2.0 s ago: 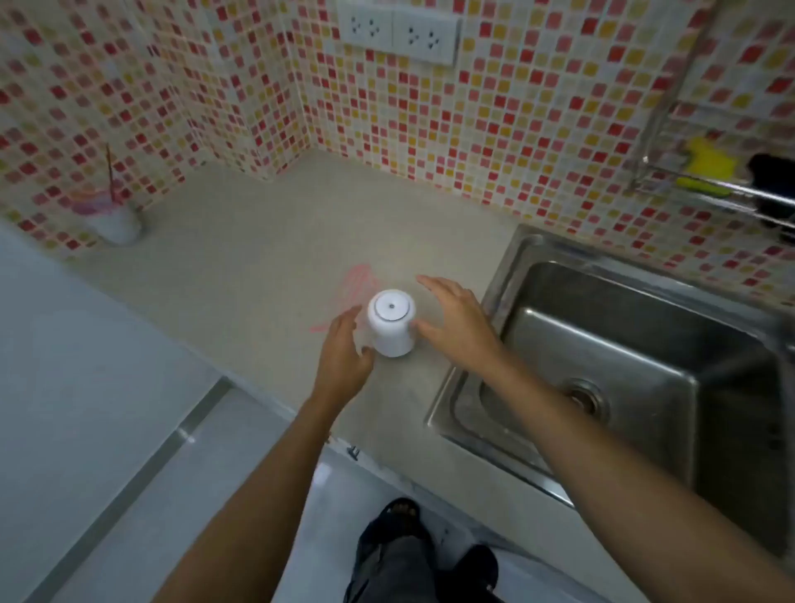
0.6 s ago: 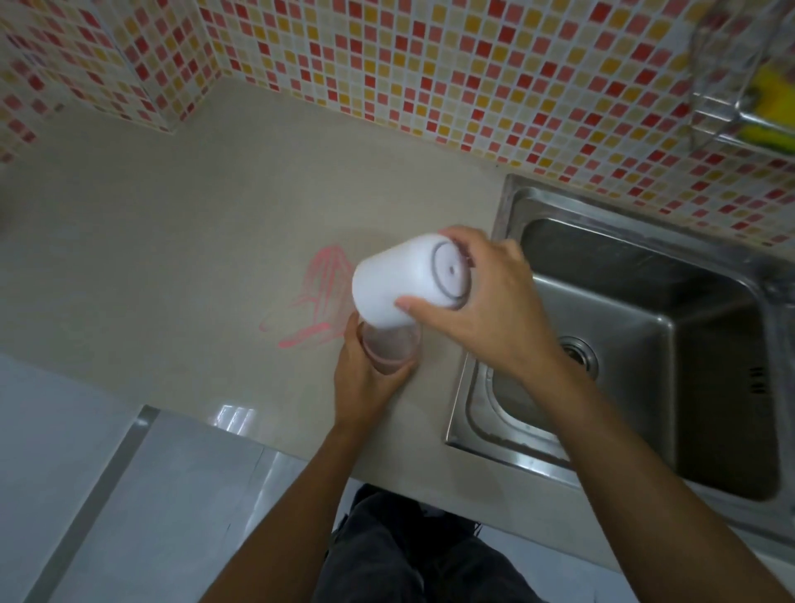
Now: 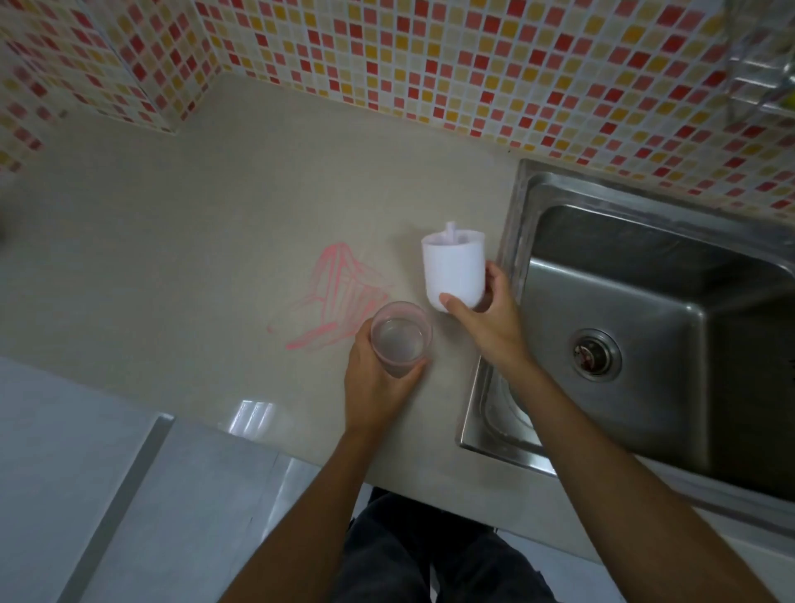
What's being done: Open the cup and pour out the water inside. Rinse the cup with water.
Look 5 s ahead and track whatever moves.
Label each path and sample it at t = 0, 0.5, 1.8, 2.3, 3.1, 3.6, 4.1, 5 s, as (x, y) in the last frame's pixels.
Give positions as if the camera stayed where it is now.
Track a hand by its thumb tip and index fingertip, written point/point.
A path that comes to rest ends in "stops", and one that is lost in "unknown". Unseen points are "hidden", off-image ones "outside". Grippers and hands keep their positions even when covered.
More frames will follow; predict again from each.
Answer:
clear plastic cup: (400, 336) (401, 335) (614, 383) (646, 373) outside outside outside outside
small white stick: (451, 231) (452, 277) stops
left hand: (430, 359)/(377, 316) (433, 359)/(381, 317) (589, 377)/(613, 353) (604, 387)/(642, 342) outside outside outside outside
right hand: (442, 299)/(476, 262) (435, 324)/(474, 272) (699, 438)/(733, 419) (719, 435)/(748, 414) outside outside outside outside

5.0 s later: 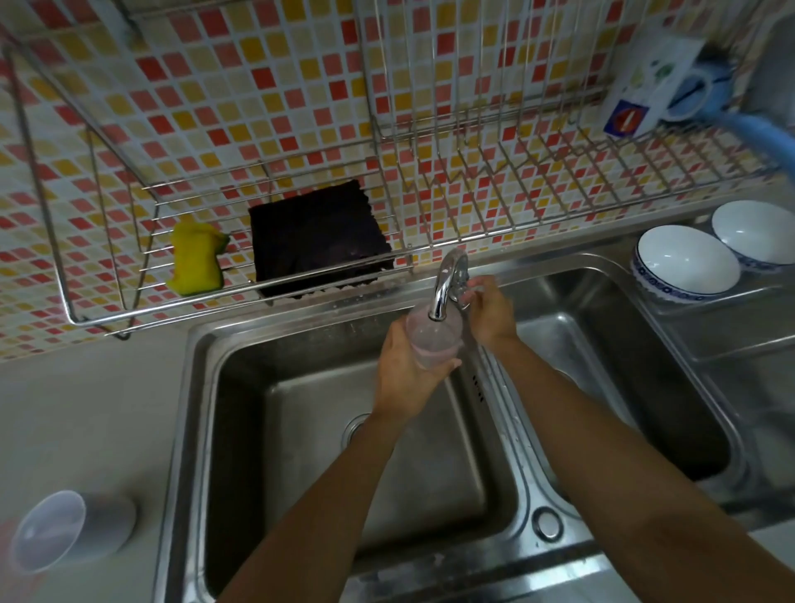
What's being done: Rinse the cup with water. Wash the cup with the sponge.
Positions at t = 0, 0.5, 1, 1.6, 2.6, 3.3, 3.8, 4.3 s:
clear plastic cup: (434, 336) (425, 344) (398, 413) (376, 403) (175, 414) (212, 431) (286, 434) (326, 478)
yellow sponge: (196, 256) (196, 256) (196, 256) (196, 256) (179, 253) (235, 428) (304, 458) (348, 489)
left hand: (464, 361)/(418, 318) (450, 376)/(409, 330) (395, 448)/(382, 391) (357, 426)/(367, 372) (206, 440)/(168, 388) (223, 475)/(198, 403) (281, 469)/(275, 396) (336, 517)/(321, 443)
right hand: (470, 293)/(468, 286) (466, 337)/(478, 307) (493, 427)/(486, 379) (487, 388)/(481, 353) (151, 269)/(172, 232) (238, 453)/(203, 424) (326, 469)/(295, 460) (372, 490)/(345, 491)

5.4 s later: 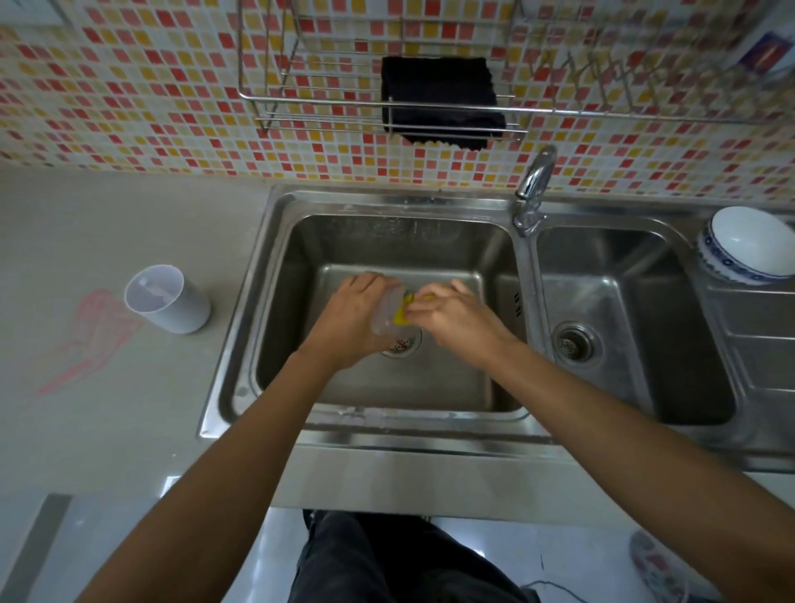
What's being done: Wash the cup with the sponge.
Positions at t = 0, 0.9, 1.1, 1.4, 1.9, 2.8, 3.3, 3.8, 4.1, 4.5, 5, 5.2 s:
clear plastic cup: (391, 312) (382, 320) (381, 312) (384, 300) (384, 309) (379, 308) (385, 286) (377, 301) (380, 307) (382, 301) (376, 288) (375, 295)
yellow sponge: (405, 310) (403, 327) (403, 319) (400, 310) (406, 301) (400, 318) (396, 304) (401, 290) (402, 337) (405, 309) (388, 305) (387, 305)
left hand: (406, 342)/(395, 287) (381, 354)/(390, 289) (387, 349)/(388, 281) (394, 339)/(376, 277) (388, 346)/(393, 281) (379, 343)/(385, 275) (393, 327)/(378, 263) (385, 338)/(387, 270) (379, 340)/(388, 277) (388, 337)/(392, 269) (391, 326)/(376, 262) (382, 331)/(383, 266)
right hand: (431, 333)/(407, 321) (419, 351)/(401, 337) (417, 347)/(399, 334) (417, 327)/(393, 315) (418, 334)/(401, 324) (414, 344)/(395, 324) (411, 313)/(392, 304) (416, 317)/(400, 310) (402, 335)/(383, 330) (421, 339)/(399, 325) (410, 316)/(385, 308) (407, 329)/(382, 324)

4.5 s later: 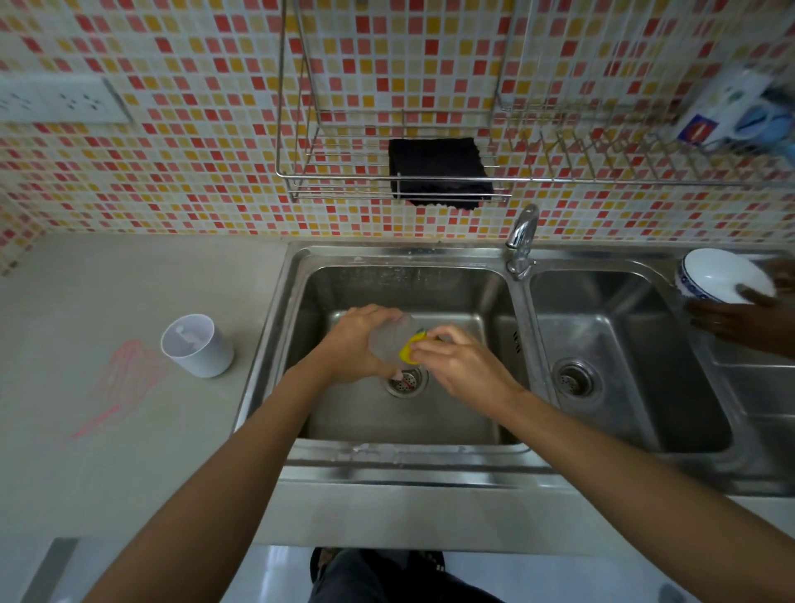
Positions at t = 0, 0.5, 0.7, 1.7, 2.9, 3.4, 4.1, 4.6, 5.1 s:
clear plastic cup: (394, 339) (388, 328) (387, 334) (340, 329) (335, 318) (370, 317) (394, 295) (390, 307) (385, 314)
yellow sponge: (412, 348) (398, 345) (397, 346) (356, 345) (347, 352) (391, 348) (406, 306) (409, 306) (403, 311)
left hand: (400, 372)/(401, 311) (403, 361)/(387, 305) (395, 366)/(394, 308) (338, 368)/(353, 308) (326, 352)/(348, 295) (366, 344)/(381, 291) (399, 330)/(395, 272) (391, 341)/(396, 284) (387, 348)/(393, 291)
right hand: (429, 374)/(410, 360) (420, 351)/(396, 346) (417, 365)/(394, 360) (367, 361)/(350, 349) (347, 349)/(335, 338) (392, 341)/(378, 333) (425, 321)/(400, 304) (429, 334)/(406, 321) (423, 337)/(400, 326)

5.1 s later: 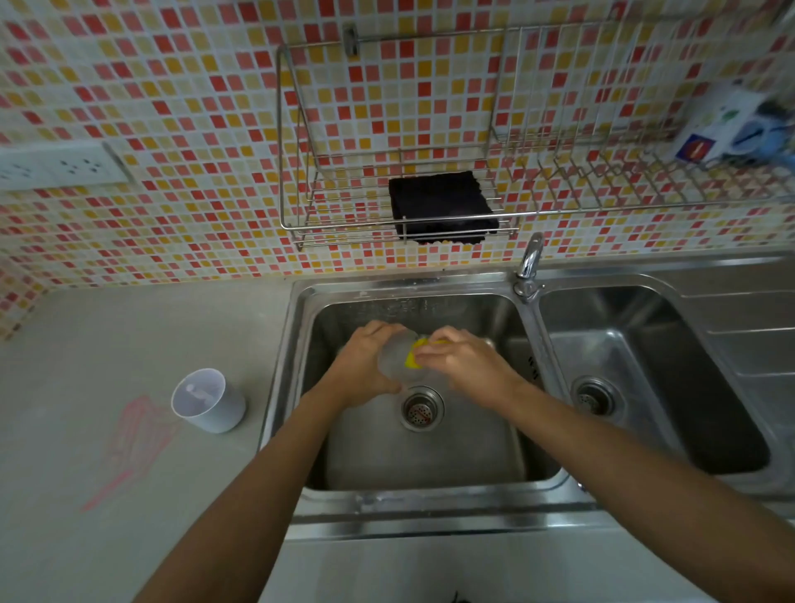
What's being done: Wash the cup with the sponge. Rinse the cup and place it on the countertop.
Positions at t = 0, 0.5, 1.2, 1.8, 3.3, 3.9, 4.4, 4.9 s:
clear plastic cup: (400, 356) (367, 329) (335, 321) (433, 336) (499, 333) (500, 339) (501, 341) (507, 311)
yellow sponge: (419, 352) (392, 281) (349, 211) stops
left hand: (406, 392)/(406, 331) (375, 363)/(362, 304) (346, 351)/(334, 293) (444, 363)/(430, 314) (518, 354)/(493, 319) (519, 361)/(493, 323) (519, 365)/(496, 324) (523, 335)/(501, 293)
right hand: (441, 377)/(417, 368) (380, 267)/(376, 255) (343, 197)/(344, 210) (533, 316)/(527, 302) (519, 296)/(514, 298) (520, 297)/(516, 296) (531, 283)/(528, 290) (528, 283)/(524, 288)

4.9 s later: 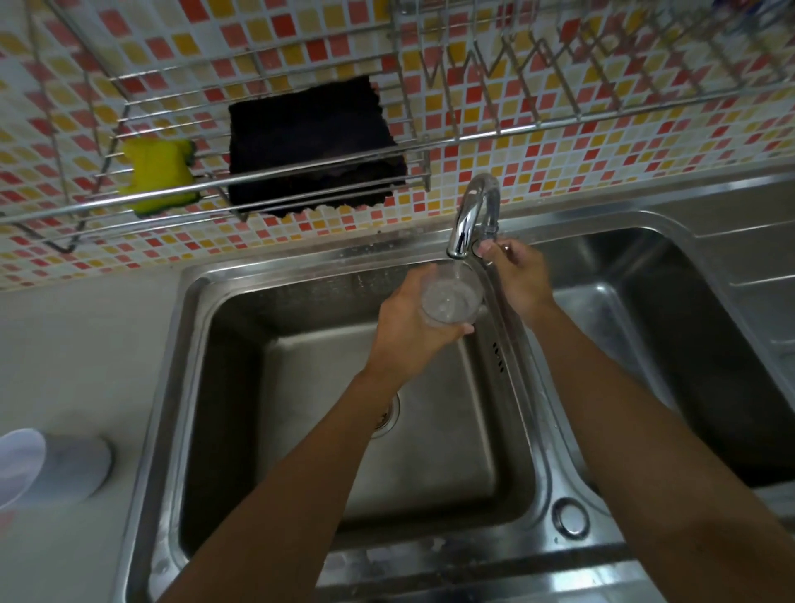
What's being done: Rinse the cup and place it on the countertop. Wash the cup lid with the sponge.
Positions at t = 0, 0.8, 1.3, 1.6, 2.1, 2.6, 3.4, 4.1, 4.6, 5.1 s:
white cup-shaped lid: (48, 469) (48, 469) (48, 469) (48, 469) (48, 469) (48, 469) (39, 468) (27, 472) stops
clear plastic cup: (450, 295) (352, 453) (277, 467) (254, 471) (81, 544) outside outside stops
yellow sponge: (159, 173) (159, 173) (159, 173) (159, 173) (159, 173) (159, 173) (159, 173) (159, 173) (156, 159) outside
small white stick: (2, 470) (2, 470) (2, 470) (2, 470) (2, 470) (2, 470) (3, 480) outside (6, 352) (78, 340)
left hand: (473, 330)/(440, 269) (361, 481)/(347, 410) (298, 513)/(335, 449) (284, 512)/(320, 453) (127, 566)/(61, 518) (7, 602)/outside outside/(2, 461) outside outside (36, 358)/(32, 354)
right hand: (484, 245)/(481, 252) (394, 497)/(421, 441) (385, 497)/(407, 435) (385, 493)/(404, 436) (216, 508)/(247, 433) (6, 524)/(49, 425) outside/(28, 431) outside (167, 175)/(180, 143) (61, 328)/(26, 269)

